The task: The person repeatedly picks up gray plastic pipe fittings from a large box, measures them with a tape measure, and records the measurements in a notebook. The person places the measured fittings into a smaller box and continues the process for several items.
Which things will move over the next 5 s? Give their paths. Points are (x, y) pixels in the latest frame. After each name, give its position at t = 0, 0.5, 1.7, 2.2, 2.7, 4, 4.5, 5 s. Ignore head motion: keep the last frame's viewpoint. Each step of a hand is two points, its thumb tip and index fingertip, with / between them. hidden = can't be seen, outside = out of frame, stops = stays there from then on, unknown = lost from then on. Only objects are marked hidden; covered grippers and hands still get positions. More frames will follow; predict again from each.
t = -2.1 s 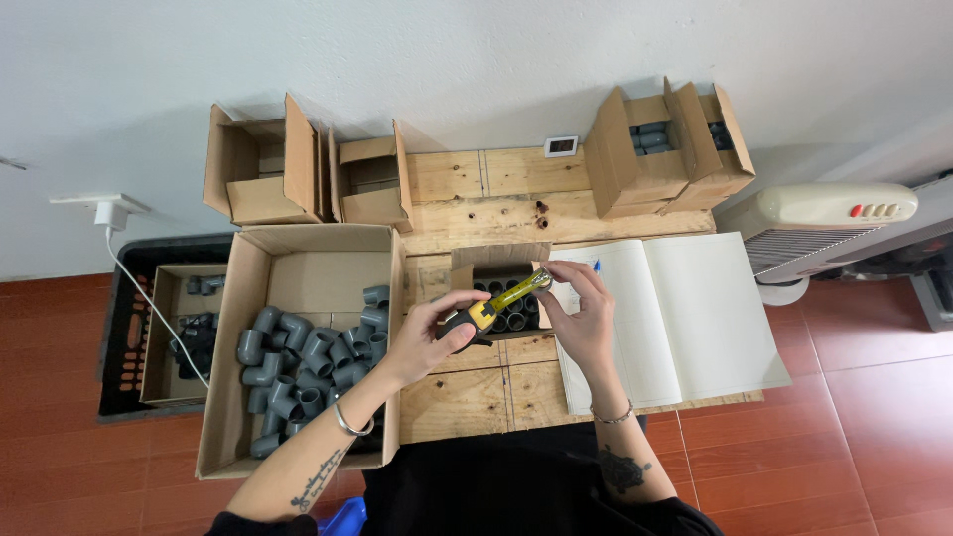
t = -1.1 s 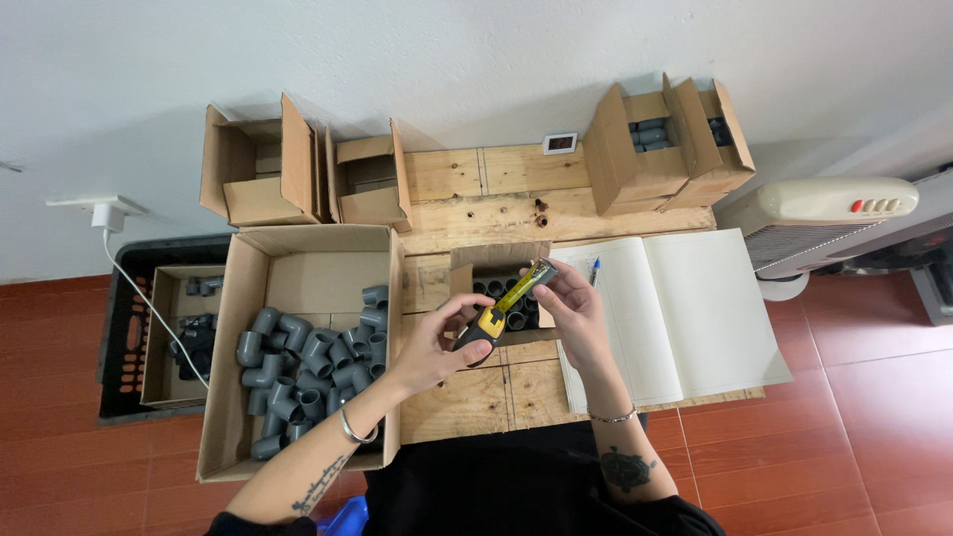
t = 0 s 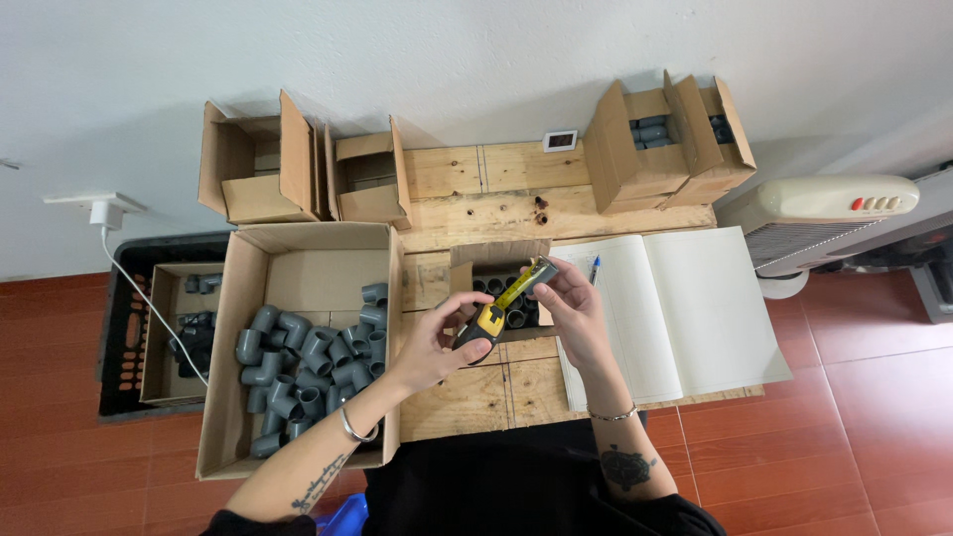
yellow and black tape measure: (481, 329) (482, 331) (484, 332) (484, 333) (487, 333) (486, 334) (485, 335) (491, 394)
gray plastic pipe elbow: (543, 275) (552, 273) (549, 274) (554, 274) (554, 282) (550, 282) (550, 282) (590, 262)
left hand: (491, 345)/(488, 301) (489, 346)/(491, 304) (490, 348)/(492, 306) (492, 350)/(491, 305) (495, 357)/(495, 306) (494, 352)/(494, 307) (493, 353)/(495, 307) (503, 429)/(511, 372)
right hand: (535, 287)/(540, 258) (561, 277)/(540, 259) (561, 279)/(535, 265) (559, 279)/(542, 259) (536, 287)/(554, 271) (538, 287)/(566, 285) (536, 286)/(566, 285) (582, 271)/(605, 255)

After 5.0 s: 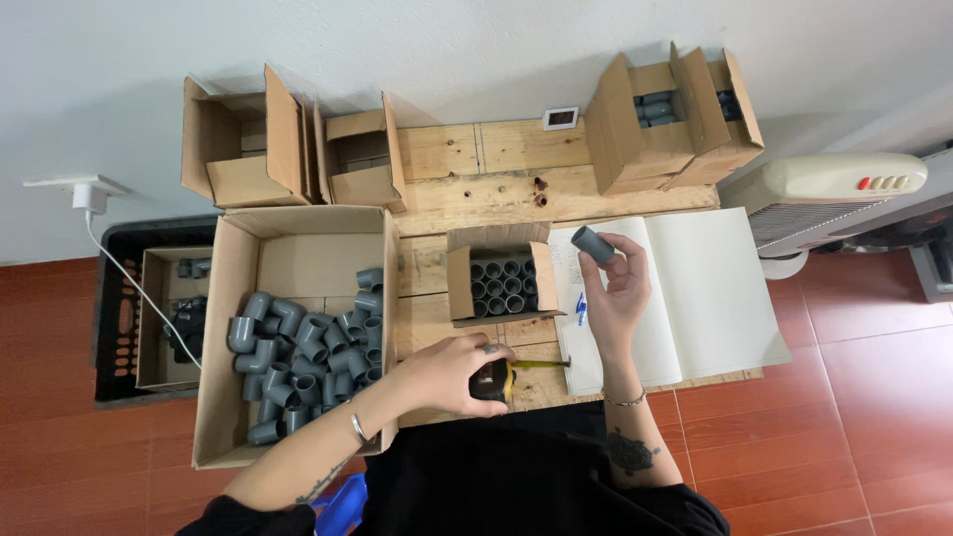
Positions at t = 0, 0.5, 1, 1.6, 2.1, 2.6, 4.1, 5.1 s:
yellow and black tape measure: (491, 381) (476, 361) (472, 367) (465, 376) stops
gray plastic pipe elbow: (593, 246) (536, 258) (505, 268) (547, 254) (541, 257) hidden hidden hidden
blue and white pen: (582, 302) (582, 302) (582, 302) (582, 302) (582, 302) (590, 285) (602, 271) (586, 287)
left hand: (503, 416)/(512, 358) (477, 390)/(489, 337) (497, 349)/(500, 339) (533, 334)/(517, 316) (560, 332)/(540, 298) (524, 333)/(508, 301) (498, 329)/(488, 304) (498, 329)/(495, 312)
right hand: (584, 255)/(608, 239) (537, 268)/(545, 239) (517, 275)/(513, 249) (544, 267)/(547, 244) (548, 266)/(542, 245) (597, 263)/(602, 252) (583, 265)/(581, 270) (605, 281)/(583, 270)

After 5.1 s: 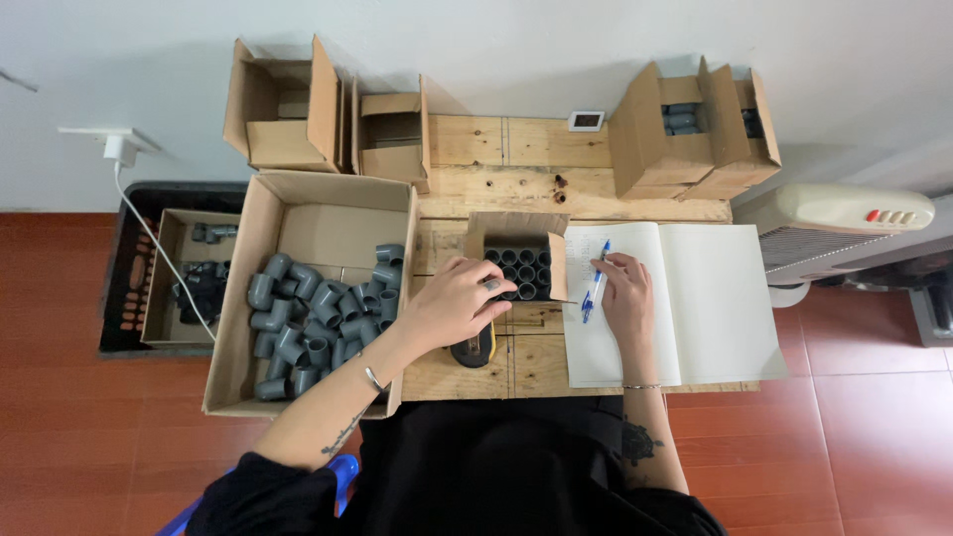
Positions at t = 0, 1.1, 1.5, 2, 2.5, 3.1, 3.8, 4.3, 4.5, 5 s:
yellow and black tape measure: (474, 347) (474, 347) (474, 347) (482, 330) (507, 354) (509, 293) stops
gray plastic pipe elbow: hidden (361, 288) (476, 299) (561, 247) (604, 231) (566, 230) (562, 231) stops
blue and white pen: (596, 280) (626, 239) stops
left hand: (510, 306)/(508, 290) (347, 287)/(346, 286) (459, 298)/(462, 297) (477, 349)/(487, 332) (494, 385)/(522, 340) (514, 329)/(523, 266) (510, 328)/(524, 269) (509, 322)/(521, 266) stops
right hand: (613, 277)/(594, 264) (606, 267)/(590, 258) (473, 313)/(468, 282) (549, 260)/(561, 234) (588, 243)/(606, 218) (554, 242)/(570, 216) stops

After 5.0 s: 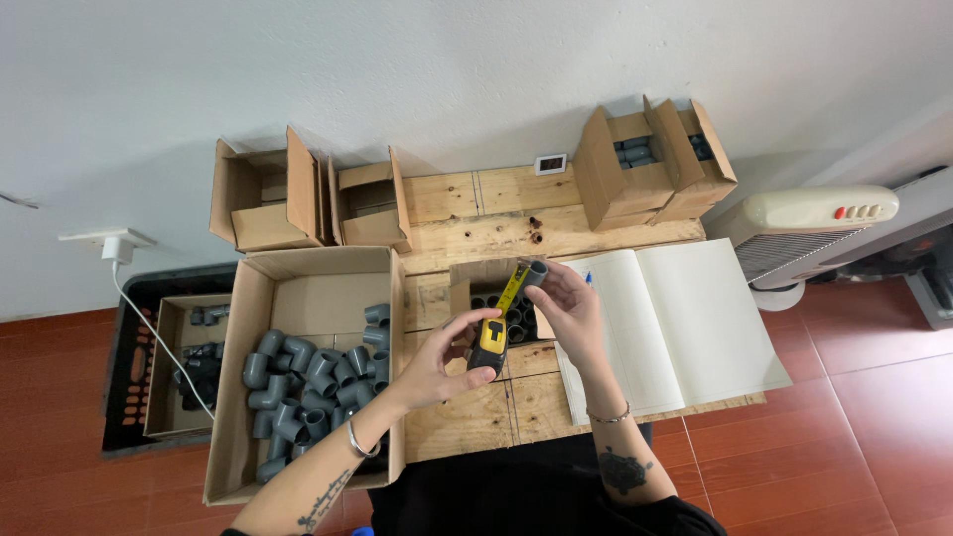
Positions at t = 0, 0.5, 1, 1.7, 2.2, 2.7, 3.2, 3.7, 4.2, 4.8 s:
right hand: (526, 288)/(537, 261) (526, 291)/(531, 263) (529, 292)/(533, 264) (528, 293)/(536, 257) (550, 282)/(530, 263) (551, 282)/(529, 263) (550, 284)/(532, 263) (549, 285)/(531, 264) (535, 286)/(544, 261) (526, 291)/(542, 268)

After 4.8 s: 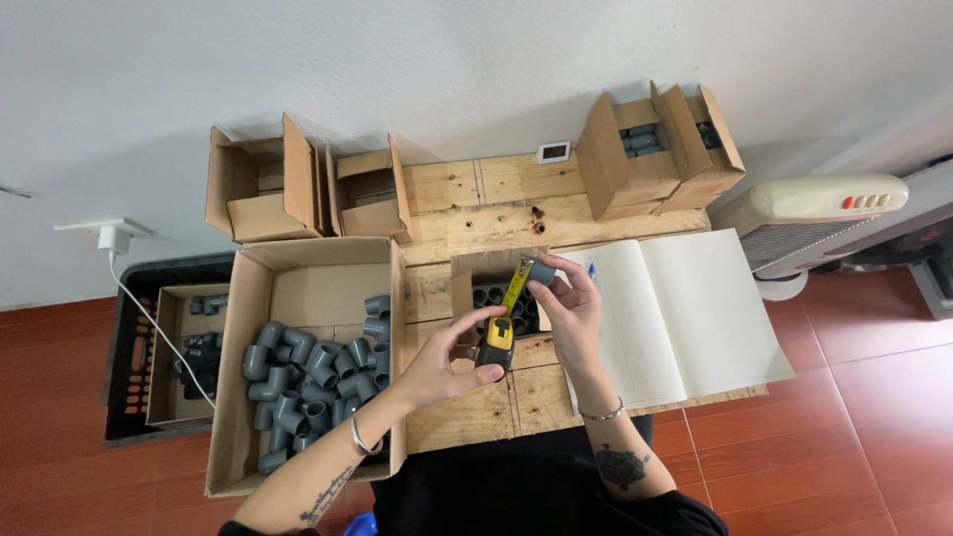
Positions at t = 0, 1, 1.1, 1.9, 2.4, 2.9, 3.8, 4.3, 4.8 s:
yellow and black tape measure: (496, 344) (499, 357) (503, 377) (487, 391) (479, 393) stops
gray plastic pipe elbow: (541, 272) (551, 263) (573, 257) (507, 285) (528, 274) (533, 283) hidden hidden hidden
blue and white pen: (591, 271) (591, 271) (591, 271) (591, 271) (591, 271) (591, 271) (583, 305) (600, 290) (597, 284)
left hand: (507, 378)/(505, 309) (505, 392)/(511, 316) (507, 416)/(523, 345) (498, 426)/(494, 388) (503, 376)/(494, 374) (502, 374)/(493, 372) (494, 358)/(489, 355) stops
right hand: (528, 283)/(545, 259) (551, 273)/(562, 249) (579, 265)/(580, 245) (518, 279)/(507, 271) (529, 284)/(528, 263) (528, 295)/(522, 276) (582, 293)/(596, 267) (593, 281)/(595, 262) (568, 289)/(568, 288)

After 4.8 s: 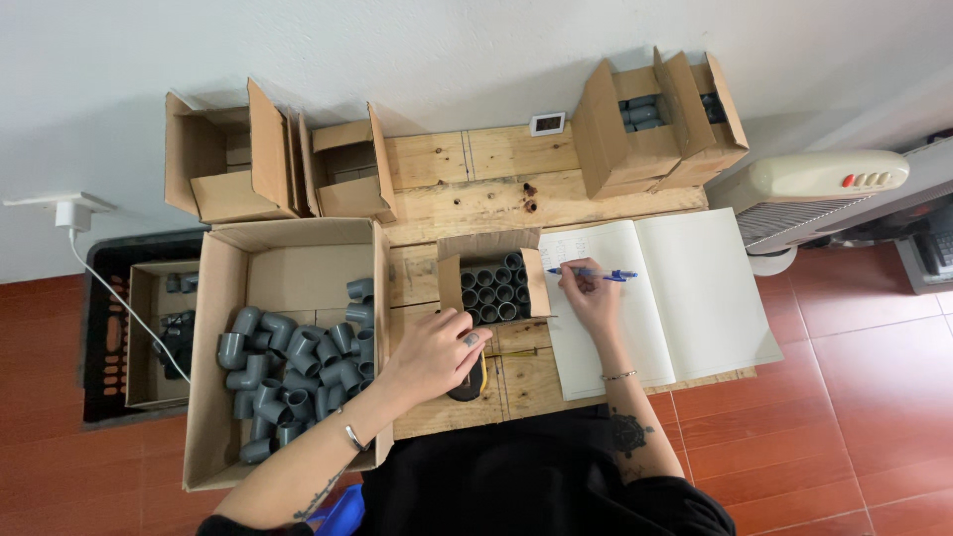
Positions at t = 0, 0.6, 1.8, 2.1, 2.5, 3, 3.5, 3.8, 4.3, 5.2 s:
blue and white pen: (593, 274) (598, 272) (588, 305) (584, 283) stops
small cardboard box of upright fittings: (493, 281) (493, 281) (493, 281) (493, 281) (494, 281) (492, 290) (491, 288) (487, 286) (495, 173) (487, 141)
left hand: (482, 343)/(471, 346) (481, 346)/(467, 349) (485, 342)/(473, 344) (480, 341)/(456, 310) (470, 315)/(459, 299) (450, 300)/(456, 248) (466, 338)/(470, 288) (464, 327)/(469, 279) (458, 304)/(460, 260) (452, 313)/(455, 284)
right hand: (559, 270)/(560, 269) (570, 264)/(568, 262) (589, 276)/(581, 264) (577, 288)/(547, 277) (533, 307)/(533, 284) (527, 303)/(541, 229) (514, 327)/(500, 281) (507, 328)/(491, 276) (481, 208)/(514, 167) (461, 174)/(490, 126)

